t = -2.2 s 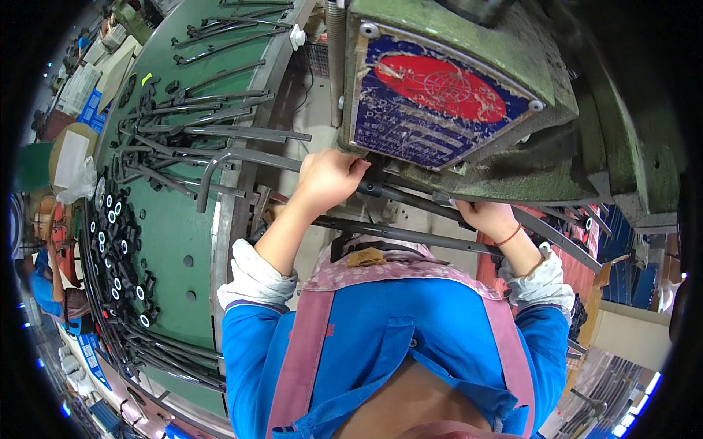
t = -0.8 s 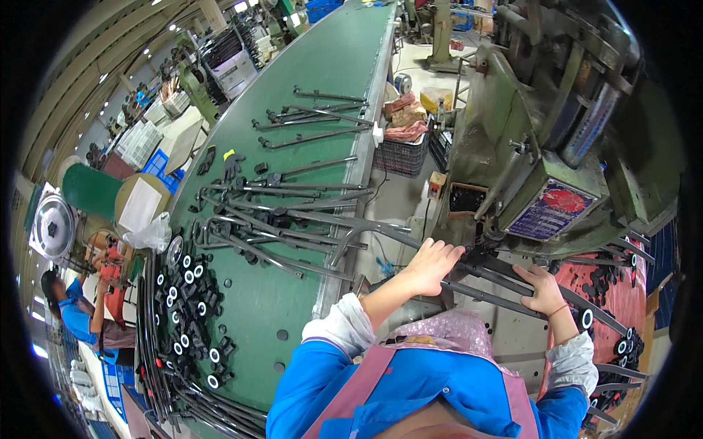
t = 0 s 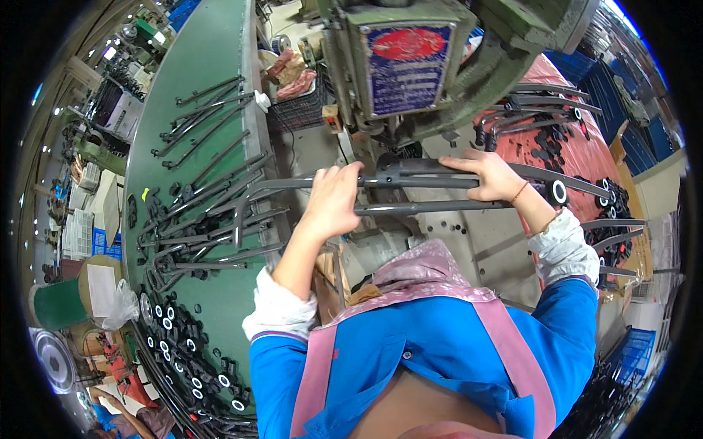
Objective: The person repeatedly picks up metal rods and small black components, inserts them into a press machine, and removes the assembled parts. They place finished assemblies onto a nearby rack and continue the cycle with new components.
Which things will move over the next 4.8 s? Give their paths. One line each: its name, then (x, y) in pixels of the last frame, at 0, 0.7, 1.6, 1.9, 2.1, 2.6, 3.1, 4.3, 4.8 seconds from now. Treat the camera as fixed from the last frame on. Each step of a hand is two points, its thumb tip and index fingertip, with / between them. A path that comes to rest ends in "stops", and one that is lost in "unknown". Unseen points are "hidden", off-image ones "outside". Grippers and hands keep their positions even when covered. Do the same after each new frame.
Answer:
black folding tube frame assembly: (423, 182) (471, 221) (475, 224) (468, 228) (465, 229) (466, 230) (467, 229) (473, 212) (510, 143)
round black plastic cap: hidden hidden (513, 162) (448, 218) (438, 222) (439, 222) (439, 222) (429, 217) (481, 143)
left hand: (354, 208)/(358, 168) (414, 230)/(397, 240) (430, 233)/(417, 243) (439, 239)/(423, 237) (440, 240)/(423, 236) (441, 239)/(424, 236) (444, 235)/(427, 238) (436, 217)/(417, 232) (451, 196)/(443, 176)
right hand: (473, 191)/(444, 159) (485, 230)/(461, 213) (515, 165)/(511, 158) (458, 216)/(452, 207) (446, 217)/(441, 211) (444, 218)/(440, 209) (447, 218)/(451, 214) (476, 239)/(460, 199) (539, 152)/(526, 120)

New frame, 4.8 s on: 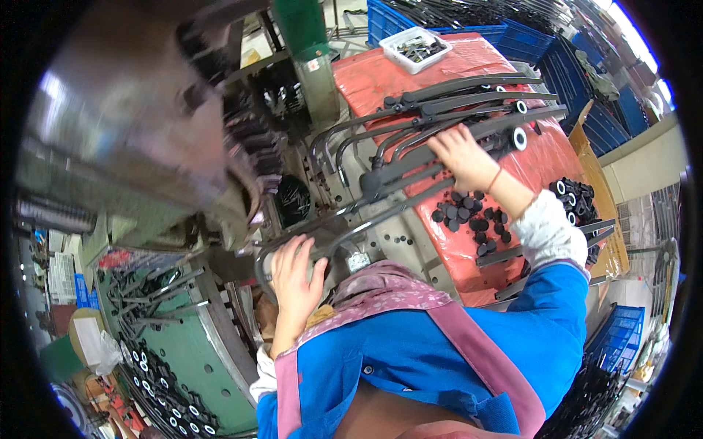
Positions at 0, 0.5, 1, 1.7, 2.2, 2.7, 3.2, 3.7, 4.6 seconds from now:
black folding tube frame assembly: (412, 173) (435, 125) (438, 123) (446, 124) (441, 129) (470, 130) (539, 207) (521, 371) outside
bundle of black tube frame assemblies: (428, 112) (428, 112) (428, 112) (439, 99) (441, 104) (465, 99) (543, 161) (556, 349) outside
round black plastic cap: (370, 182) (403, 128) (397, 126) (371, 144) (383, 160) (401, 164) (438, 198) (443, 335) (541, 430)
left hand: (321, 263)/(309, 243) (340, 278)/(334, 263) (374, 206)/(374, 188) (413, 105)/(400, 103) (425, 115)/(424, 114) (453, 115)/(452, 102) (520, 175)/(534, 150) (510, 346)/(542, 322) outside
right hand: (455, 176)/(432, 141) (463, 127)/(445, 102) (452, 134)/(445, 143) (445, 136)/(447, 136) (462, 139)/(452, 135) (485, 142)/(474, 132) (552, 229)/(550, 201) (500, 386)/(520, 370) outside

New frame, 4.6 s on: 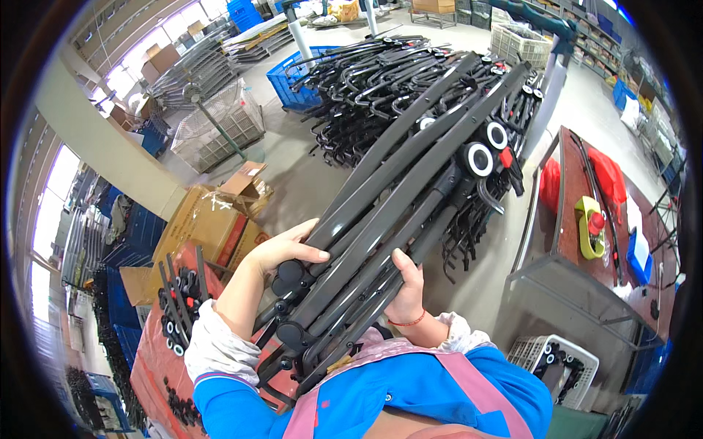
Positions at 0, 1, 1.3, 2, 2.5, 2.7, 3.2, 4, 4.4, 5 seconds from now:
black folding tube frame assembly: (368, 252) (375, 103) (371, 88) (382, 84) (371, 86) (368, 84) (378, 82) (378, 82) hidden hidden
bundle of black tube frame assemblies: (341, 225) (356, 53) (352, 44) (360, 55) (349, 48) (348, 47) (343, 44) (327, 20) hidden hidden
round black plastic cap: (290, 334) (326, 103) (325, 84) hidden hidden hidden hidden hidden hidden hidden
left hand: (326, 259)/(337, 227) (353, 65)/(363, 67) (348, 53)/(359, 58) (366, 62)/(369, 63) (353, 71)/(349, 63) (349, 70)/(350, 61) (340, 60)/(342, 50) (298, 80)/(296, 77) (294, 223)/(291, 224) (349, 369)/(341, 374)
right hand: (394, 255)/(391, 232) (388, 64)/(381, 64) (374, 53)/(379, 54) (371, 61)/(390, 63) (361, 61)/(374, 66) (355, 55)/(364, 58) (343, 61)/(353, 60) (317, 40)/(309, 45) (307, 32)/(294, 36) (266, 373)/(263, 375)

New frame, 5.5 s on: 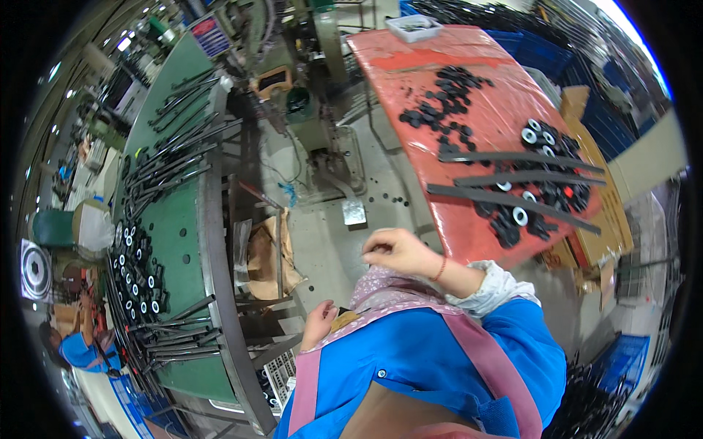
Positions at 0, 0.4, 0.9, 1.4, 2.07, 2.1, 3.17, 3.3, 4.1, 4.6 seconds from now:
bent metal tube with round bracket: hidden (158, 186) (158, 186) (158, 186) (158, 186) (157, 187) (179, 122) (183, 115) (290, 171) (293, 154)
left hand: (334, 309)/(332, 302) (298, 243)/(293, 237) (233, 215)/(230, 212) (179, 194)/(178, 186) (163, 194)/(167, 187) (170, 195)/(173, 187) (194, 127)/(198, 111) (190, 122)/(196, 106) (291, 180)/(297, 177) (298, 158)/(298, 165)
right hand: (366, 260)/(364, 254) (334, 126)/(335, 126) (293, 87)/(296, 83) (293, 83)/(298, 82) (289, 91)/(290, 94) (289, 94)/(289, 97) (273, 107)/(275, 105) (273, 116)/(276, 114) (509, 143)/(525, 144) (514, 146)/(522, 137)

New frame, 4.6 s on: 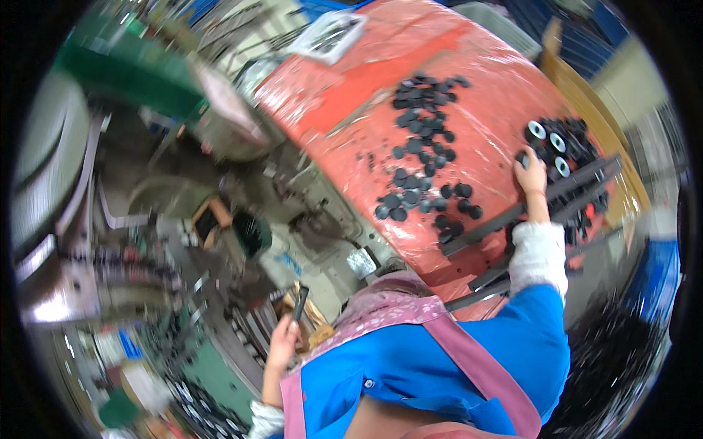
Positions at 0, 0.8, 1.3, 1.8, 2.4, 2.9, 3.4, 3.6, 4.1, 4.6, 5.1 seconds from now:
bent metal tube with round bracket: (289, 329) (254, 351) (229, 365) (214, 355) (193, 332) (188, 322) (190, 322) (189, 322) (198, 345) (227, 370) (232, 370)
black hinge joint with white ring: (524, 160) (336, 278) (275, 306) (243, 302) (230, 264) (239, 261) (237, 262) (235, 262) (228, 284) (259, 307) (258, 299)
left hand: (295, 323)/(298, 326) (279, 322)/(273, 308) (258, 338)/(250, 325) (235, 327)/(230, 316) (210, 299)/(207, 290) (208, 308)/(203, 297) (207, 311)/(203, 302) (206, 311)/(204, 302) (215, 331)/(208, 321) (249, 352)/(241, 344) (252, 348)/(245, 341)
right hand: (517, 161)/(524, 144) (347, 295)/(325, 265) (277, 317)/(271, 300) (229, 297)/(235, 289) (228, 243)/(228, 231) (250, 236)/(243, 231) (239, 231)/(241, 226) (237, 233)/(239, 228) (234, 233)/(239, 235) (225, 204)/(226, 196) (226, 198)/(227, 192)

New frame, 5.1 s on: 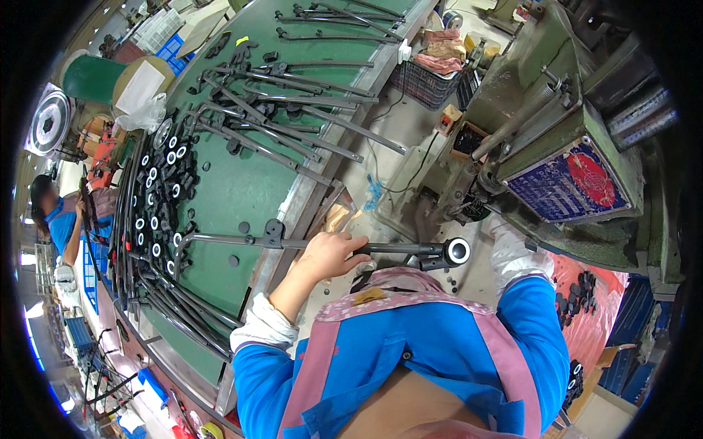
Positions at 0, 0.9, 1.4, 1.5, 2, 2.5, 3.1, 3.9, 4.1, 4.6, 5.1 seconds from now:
bent metal tube with round bracket: (310, 245) (325, 240) (308, 250) (305, 251) (294, 218) (291, 195) (280, 196) (280, 194) (276, 195) (274, 198) (306, 197)
black hinge joint with white ring: (447, 254) (455, 264) (453, 271) (448, 280) (406, 265) (394, 251) (381, 244) (382, 242) (376, 246) (371, 255) (441, 242)
bent metal tube with black end fitting: hidden hidden (202, 314) (202, 314) (193, 306) (162, 262) (247, 240) (251, 226) (251, 224) (259, 232) (309, 222)
left hand: (365, 260)/(362, 244) (374, 261)/(374, 242) (371, 273)/(370, 254) (367, 278)/(368, 260) (217, 320)/(220, 315) (195, 258)/(189, 242) (306, 247)/(317, 232) (309, 245)/(318, 232) (311, 248)/(321, 235) (315, 258)/(326, 243) (326, 229)/(353, 219)
right hand: (494, 156)/(496, 152) (466, 200)/(460, 196) (458, 271)/(452, 254) (448, 286)/(445, 269) (408, 260)/(407, 256) (395, 245)/(396, 234) (382, 237)/(384, 231) (382, 236)/(384, 229) (376, 239)/(379, 231) (366, 255)/(373, 241) (437, 242)/(440, 224)

